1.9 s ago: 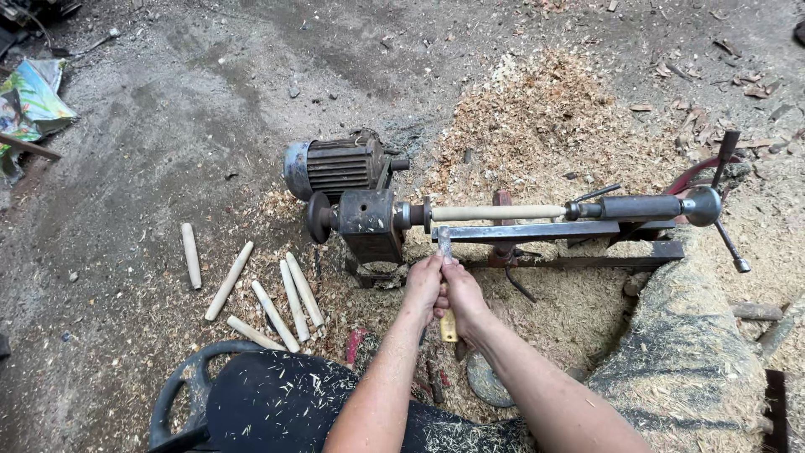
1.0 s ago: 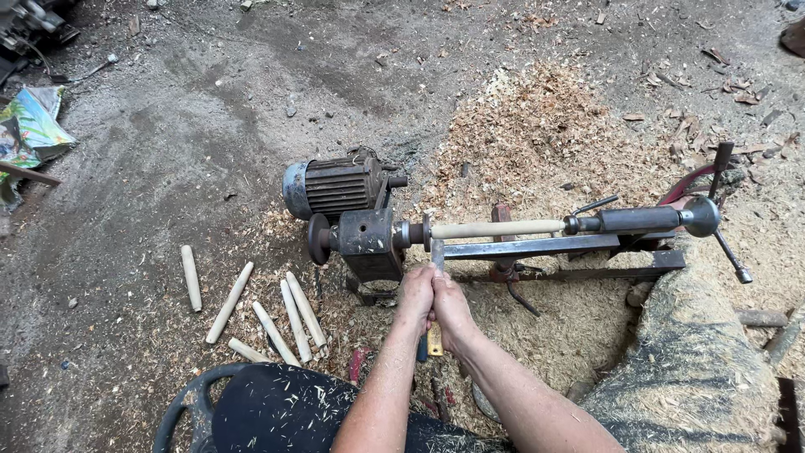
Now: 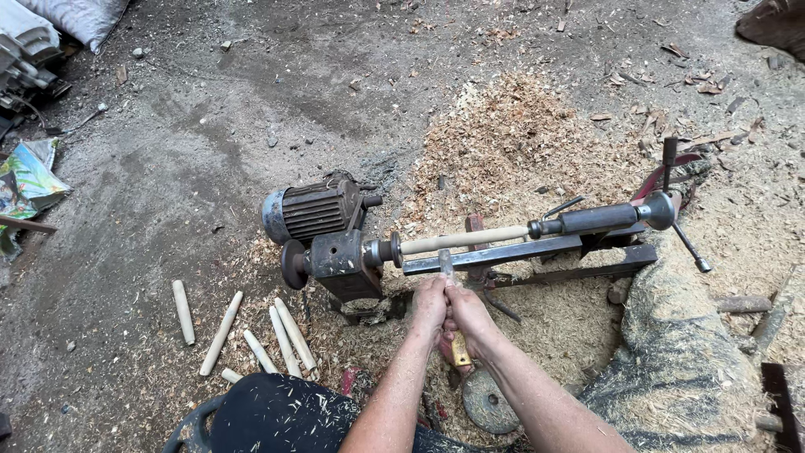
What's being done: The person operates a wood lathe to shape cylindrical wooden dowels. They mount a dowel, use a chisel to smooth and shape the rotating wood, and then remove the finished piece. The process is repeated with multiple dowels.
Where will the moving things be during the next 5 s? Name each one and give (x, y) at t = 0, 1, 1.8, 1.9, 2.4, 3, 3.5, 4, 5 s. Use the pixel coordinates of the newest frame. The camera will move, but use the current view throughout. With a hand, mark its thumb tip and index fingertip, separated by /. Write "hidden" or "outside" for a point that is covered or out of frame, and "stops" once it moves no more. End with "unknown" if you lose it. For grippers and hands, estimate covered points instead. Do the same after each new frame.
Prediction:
yellow-handled chisel: (454, 308) (520, 298) (546, 292) (542, 293) (509, 299) (432, 353) (445, 352) (422, 316) (407, 314)
left hand: (439, 275)/(454, 287) (504, 262)/(514, 278) (519, 260)/(535, 272) (517, 260)/(528, 274) (492, 267)/(501, 281) (416, 341)/(427, 339) (429, 331)/(440, 335) (412, 285)/(429, 295) (405, 283)/(418, 297)
right hand: (451, 283)/(444, 301) (517, 273)/(515, 292) (534, 267)/(536, 284) (531, 268)/(532, 285) (501, 274)/(500, 293) (506, 307)/(519, 309) (447, 346)/(454, 354) (418, 304)/(409, 322) (405, 304)/(401, 300)

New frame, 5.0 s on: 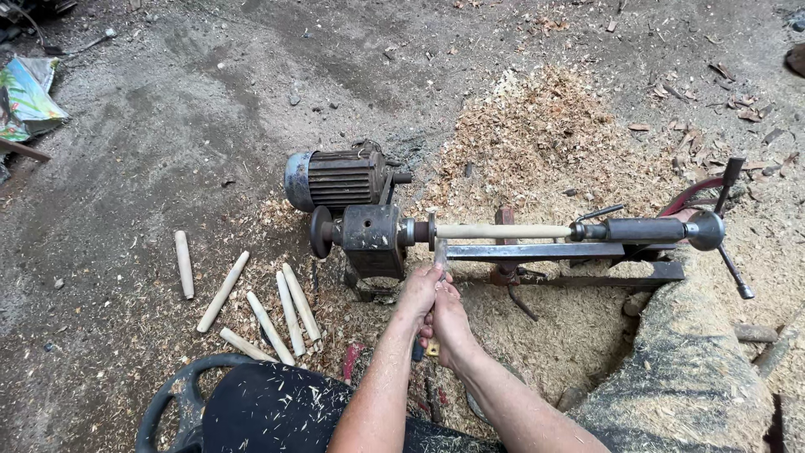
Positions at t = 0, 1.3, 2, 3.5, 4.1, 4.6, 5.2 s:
yellow-handled chisel: (436, 297) (469, 300) (484, 300) (421, 376) (420, 362) stops
sandpaper sheet: (565, 409) (565, 409) (565, 409) (565, 409) (587, 407) (575, 386) (611, 350)
metal tool rest bar: (531, 252) (531, 252) (531, 252) (525, 282) (531, 307) stops
bent metal locking lever: (521, 303) (521, 303) (521, 303) (516, 327) (533, 353) stops
left hand: (436, 266)/(447, 282) (462, 264)/(472, 281) (469, 266)/(480, 281) (427, 370)/(421, 372) (581, 412)/(578, 409) (585, 342)/(592, 333) (571, 304)/(580, 316)
right hand: (439, 287)/(433, 283) (471, 290)/(462, 292) (479, 286)/(466, 293) (517, 331)/(535, 348) (579, 376)/(591, 363) (616, 379)/(595, 339) (626, 372)/(641, 332)

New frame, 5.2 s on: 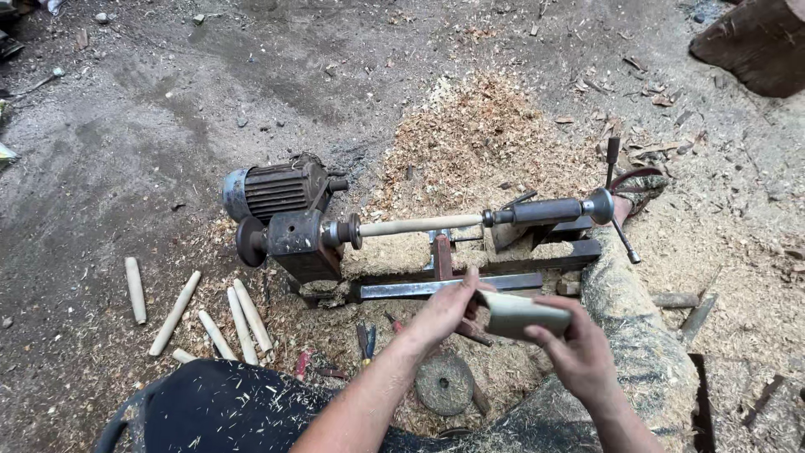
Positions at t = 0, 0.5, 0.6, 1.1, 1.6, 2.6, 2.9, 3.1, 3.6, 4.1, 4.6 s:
sandpaper sheet: (522, 316) (492, 283) (495, 285) (542, 236) (416, 249) (389, 241) (429, 239) (454, 237) (423, 237) (370, 234) (384, 244)
left hand: (473, 275)/(490, 287) (469, 269)/(476, 279) (464, 268)/(477, 277) (409, 251)/(427, 250) (404, 171)/(397, 184) (407, 216)/(407, 214) (442, 214)/(444, 209) (464, 213)/(459, 216) (441, 217)/(431, 221) (401, 204)/(387, 217) (411, 204)/(397, 224)
right hand: (527, 332)/(542, 294) (505, 304)/(514, 291) (511, 300)/(504, 302) (558, 237)/(559, 246) (431, 252)/(435, 263) (399, 250)/(402, 262) (436, 247)/(439, 261) (462, 245)/(462, 257) (436, 250)/(440, 259) (389, 254)/(391, 264) (397, 258)/(400, 266)

